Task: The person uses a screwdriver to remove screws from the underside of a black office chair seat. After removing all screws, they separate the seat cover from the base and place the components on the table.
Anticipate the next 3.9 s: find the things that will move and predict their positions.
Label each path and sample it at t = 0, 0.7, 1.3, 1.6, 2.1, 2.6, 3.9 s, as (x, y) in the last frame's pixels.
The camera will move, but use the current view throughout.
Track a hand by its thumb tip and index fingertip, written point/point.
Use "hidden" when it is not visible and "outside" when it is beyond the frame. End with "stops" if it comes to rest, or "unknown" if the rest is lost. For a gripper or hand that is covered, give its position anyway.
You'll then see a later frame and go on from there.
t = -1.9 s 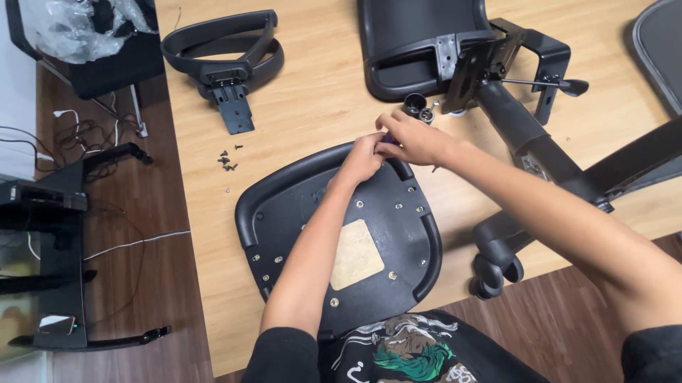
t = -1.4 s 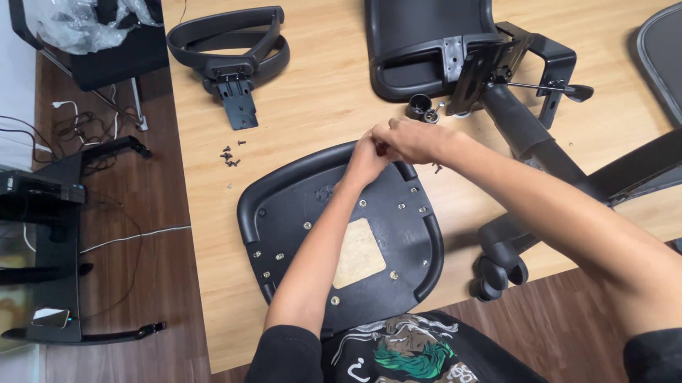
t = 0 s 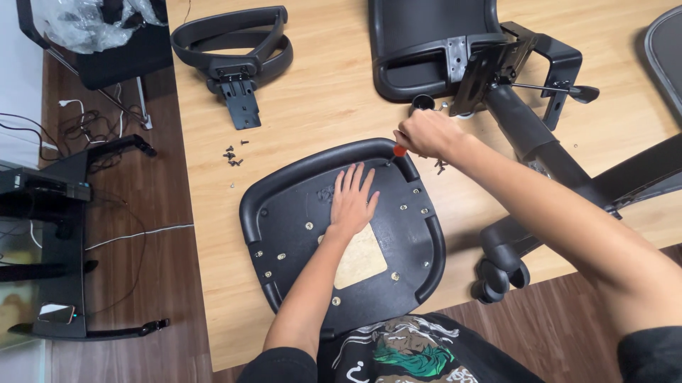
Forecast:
right hand: (397, 130)/(416, 137) (390, 129)/(411, 135) (411, 141)/(400, 133) (382, 136)/(389, 118) (401, 136)/(407, 126) (390, 142)/(397, 120) (403, 150)/(388, 140)

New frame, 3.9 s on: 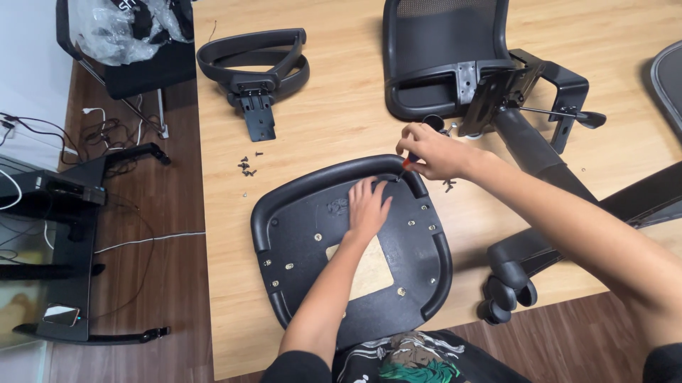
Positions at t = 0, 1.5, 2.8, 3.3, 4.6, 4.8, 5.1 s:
screwdriver with blue and orange handle: (409, 162) (268, 176) (359, 194) (405, 240) (407, 293) stops
black office chair seat: (352, 249) (352, 249) (352, 249) (344, 233) (314, 233) stops
small silver screw: (397, 180) (232, 193) (233, 189) (233, 189) hidden hidden hidden
left hand: (390, 199)/(384, 181) (235, 192)/(230, 189) (348, 217)/(352, 215) (391, 334)/(418, 289) (376, 297)/(388, 276) stops
right hand: (414, 169)/(400, 158) (277, 173)/(283, 166) (369, 196)/(374, 181) (413, 243)/(420, 226) (415, 291)/(422, 282) stops

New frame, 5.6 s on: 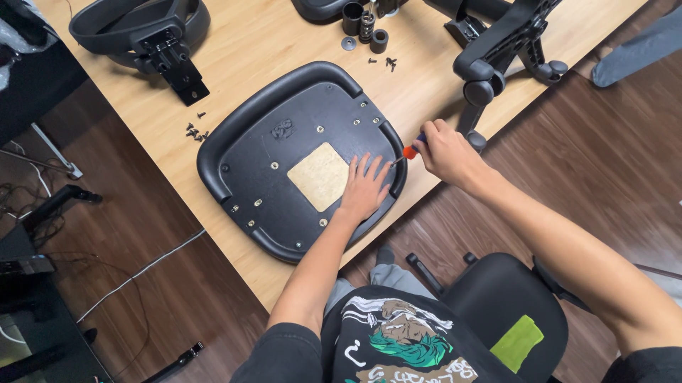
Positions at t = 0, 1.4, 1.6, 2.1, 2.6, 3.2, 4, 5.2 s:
left hand: (388, 186)/(388, 161) (388, 185)/(387, 161) (388, 186)/(387, 161) (388, 185)/(388, 161) (388, 187)/(388, 162) (389, 186)/(388, 162) (388, 185)/(388, 161) (404, 155)/(404, 148)
right hand: (415, 142)/(427, 137) (404, 136)/(428, 142) (406, 133)/(430, 141) (402, 136)/(426, 143) (404, 138)/(425, 141) (407, 138)/(429, 142) (401, 137)/(424, 140) (398, 139)/(413, 141)

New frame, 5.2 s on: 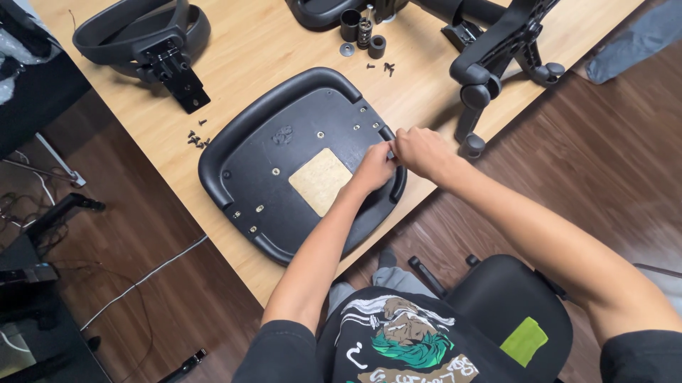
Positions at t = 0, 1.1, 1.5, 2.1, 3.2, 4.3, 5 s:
left hand: (400, 158)/(399, 151) (402, 161)/(397, 153) (398, 161)/(397, 152) (403, 161)/(404, 153) (386, 184)/(386, 168) (387, 177)/(386, 169) (388, 177)/(386, 169)
right hand: (393, 143)/(408, 144) (416, 164)/(390, 153) (396, 151)/(406, 138) (389, 141)/(411, 136) (413, 160)/(400, 160) (388, 145)/(406, 145) (384, 143)/(406, 137)

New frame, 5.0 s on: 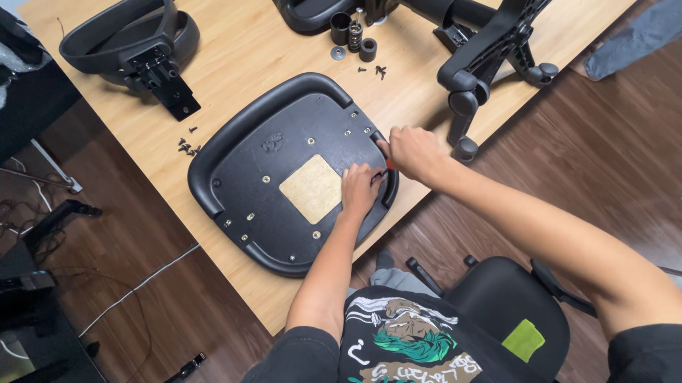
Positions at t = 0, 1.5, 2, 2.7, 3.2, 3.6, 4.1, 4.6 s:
screwdriver with blue and orange handle: (391, 163) (395, 156) (391, 159) (387, 142) (324, 128) (231, 138) (218, 133) (231, 135)
small silver screw: hidden hidden hidden (383, 168) (313, 151) (189, 147) hidden hidden
left hand: (384, 179)/(382, 171) (383, 177)/(384, 169) (384, 178)/(382, 170) (389, 169)/(383, 165) (316, 154)/(311, 150) (198, 146)/(189, 142) (211, 148)/(205, 145) (209, 146)/(203, 141)
right hand: (378, 145)/(401, 139) (385, 141)/(394, 126) (411, 162)/(391, 156) (391, 142)/(374, 126) (328, 122)/(327, 108) (252, 145)/(250, 131) (232, 138)/(233, 125) (246, 143)/(246, 131)

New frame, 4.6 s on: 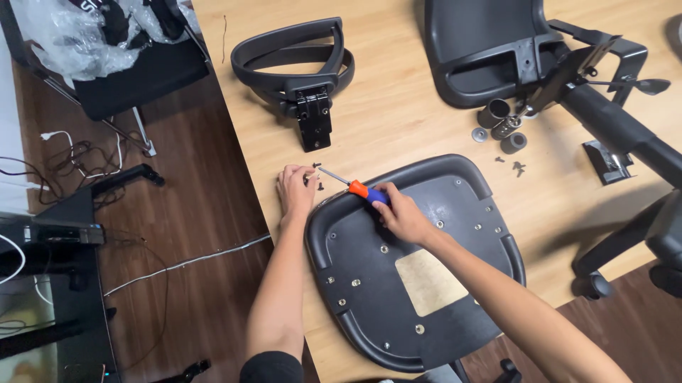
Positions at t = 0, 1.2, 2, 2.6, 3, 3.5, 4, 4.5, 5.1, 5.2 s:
screwdriver with blue and orange handle: (360, 190) (439, 309) (411, 345) (396, 351) (387, 345) (387, 338) (390, 328) (385, 331) (377, 334) (376, 340)
left hand: (316, 179)/(313, 172) (392, 299)/(394, 289) (376, 306)/(377, 302) (380, 305)/(382, 301) (379, 307)/(383, 304) (378, 307)/(382, 304) stops
right hand: (374, 205)/(375, 190) (456, 315)/(459, 293) (417, 353)/(426, 332) (404, 358)/(415, 341) (381, 344)/(405, 341) (379, 328)/(408, 332) (387, 308)/(416, 324) (377, 333)/(392, 311) (391, 338)/(369, 328) (377, 346)/(369, 330)

